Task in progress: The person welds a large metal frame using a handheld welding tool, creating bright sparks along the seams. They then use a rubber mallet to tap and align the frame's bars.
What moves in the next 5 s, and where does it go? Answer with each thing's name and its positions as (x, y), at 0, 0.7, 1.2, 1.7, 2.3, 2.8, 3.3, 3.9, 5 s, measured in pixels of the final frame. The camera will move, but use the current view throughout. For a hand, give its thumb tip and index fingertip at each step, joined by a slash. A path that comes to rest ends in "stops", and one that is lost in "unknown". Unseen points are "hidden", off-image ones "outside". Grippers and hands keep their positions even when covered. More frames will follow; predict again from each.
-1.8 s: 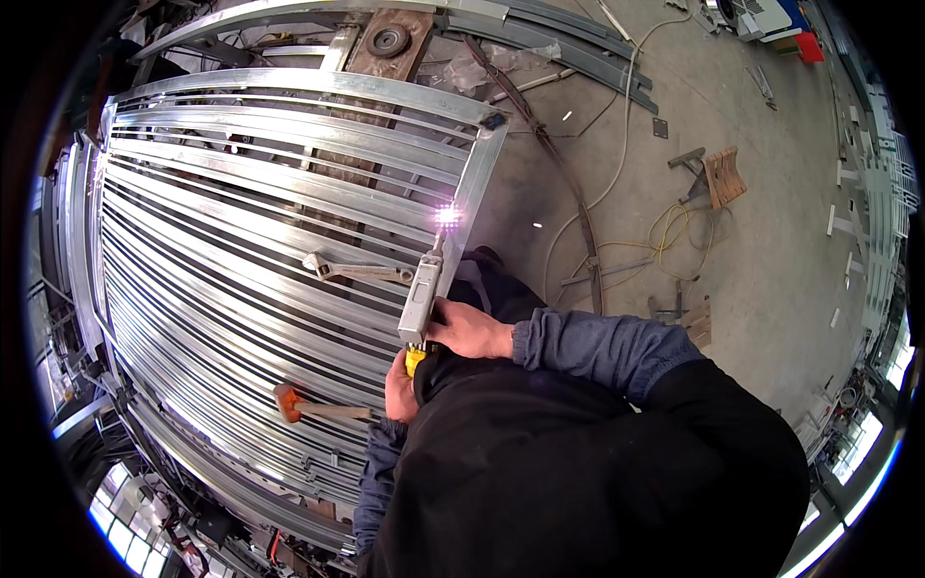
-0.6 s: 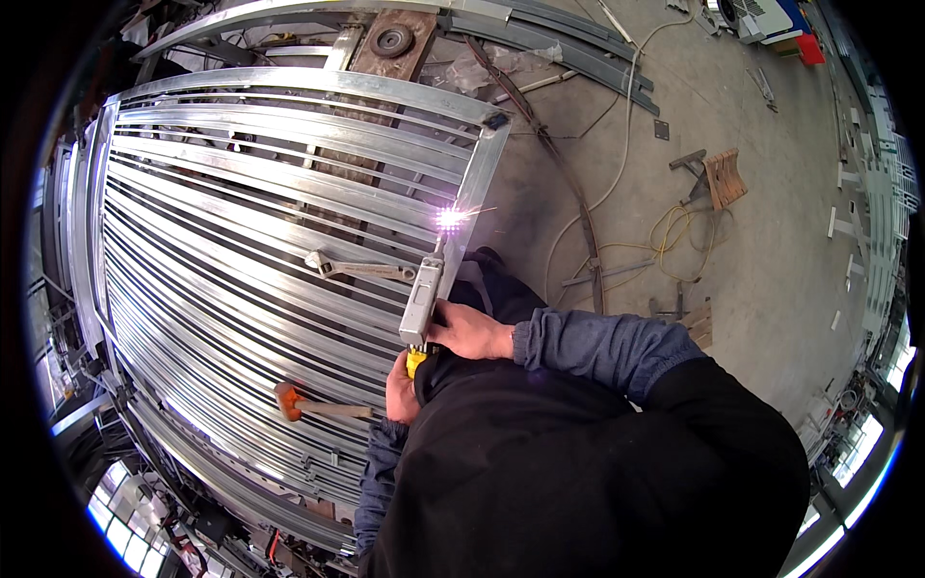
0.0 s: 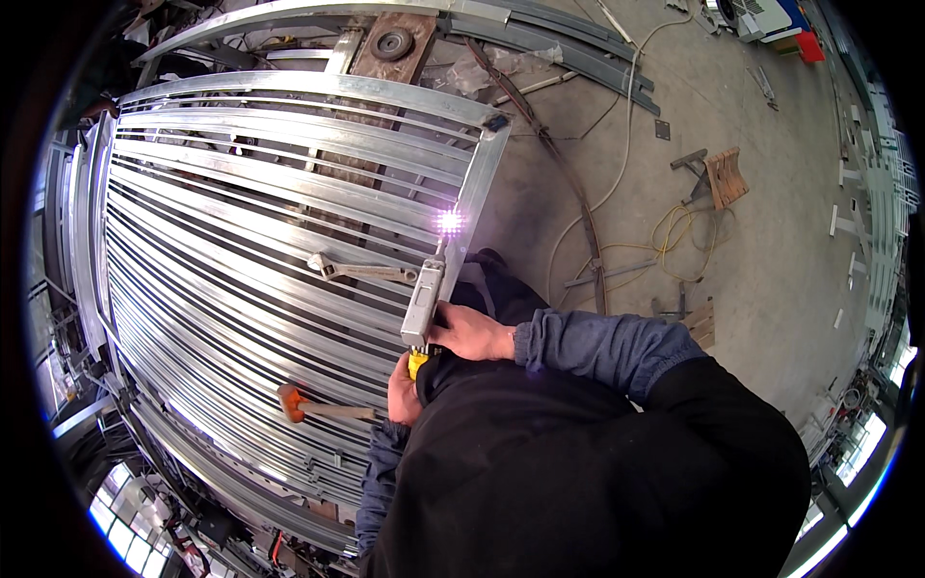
silver handheld laser welding gun: (423, 301) (423, 296) (424, 294) (423, 295) (423, 300) (424, 282) stops
left hand: (436, 367)/(428, 351) (434, 363)/(425, 347) (432, 359)/(427, 346) (434, 362)/(428, 348) (436, 367)/(427, 350) (431, 350)/(426, 336) stops
right hand: (423, 334)/(421, 315) (423, 329)/(425, 311) (423, 326)/(423, 310) (422, 329)/(423, 310) (421, 334)/(420, 315) (425, 316)/(426, 298) stops

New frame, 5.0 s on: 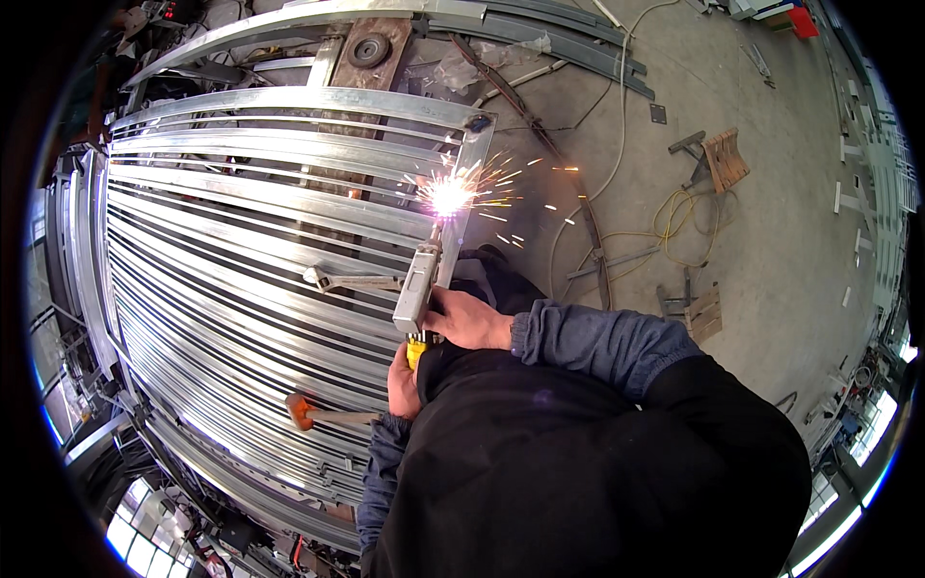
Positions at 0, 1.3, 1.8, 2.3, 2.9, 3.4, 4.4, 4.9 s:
silver handheld laser welding gun: (416, 286) (415, 288) (416, 288) (417, 284) (410, 310) (401, 282) (404, 266) (405, 264)
left hand: (428, 352)/(426, 338) (428, 353)/(427, 340) (427, 353)/(427, 340) (429, 349)/(428, 337) (434, 381)/(418, 362) (423, 359)/(409, 336) (427, 339)/(413, 323) (428, 338)/(417, 320)
right hand: (418, 319)/(419, 301) (418, 322)/(419, 305) (417, 320)/(416, 301) (418, 318)/(417, 299) (407, 349)/(411, 331) (397, 322)/(402, 303) (398, 293)/(405, 280) (404, 293)/(414, 280)

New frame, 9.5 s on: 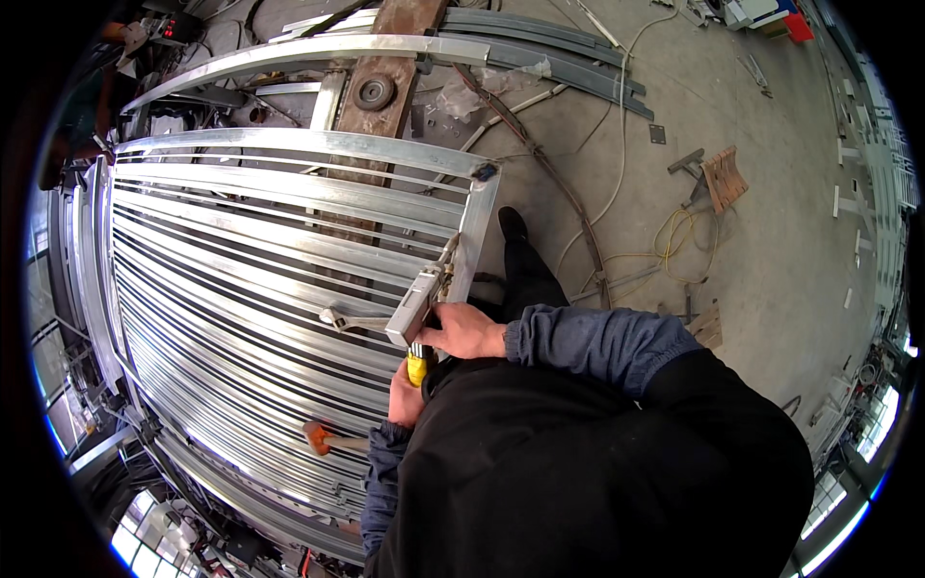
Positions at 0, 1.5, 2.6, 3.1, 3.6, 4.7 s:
silver handheld laser welding gun: (413, 305) (413, 305) (390, 251) outside (593, 151) (487, 153)
left hand: (443, 373)/(431, 356) (442, 373)/(432, 355) (453, 368)/(407, 306) (548, 358)/(548, 345) (522, 330)/(514, 317) (477, 197)/(493, 175)
right hand: (412, 337)/(433, 326) (412, 337)/(433, 325) (375, 303)/(377, 245) outside (628, 163)/(564, 139) (512, 149)/(464, 168)

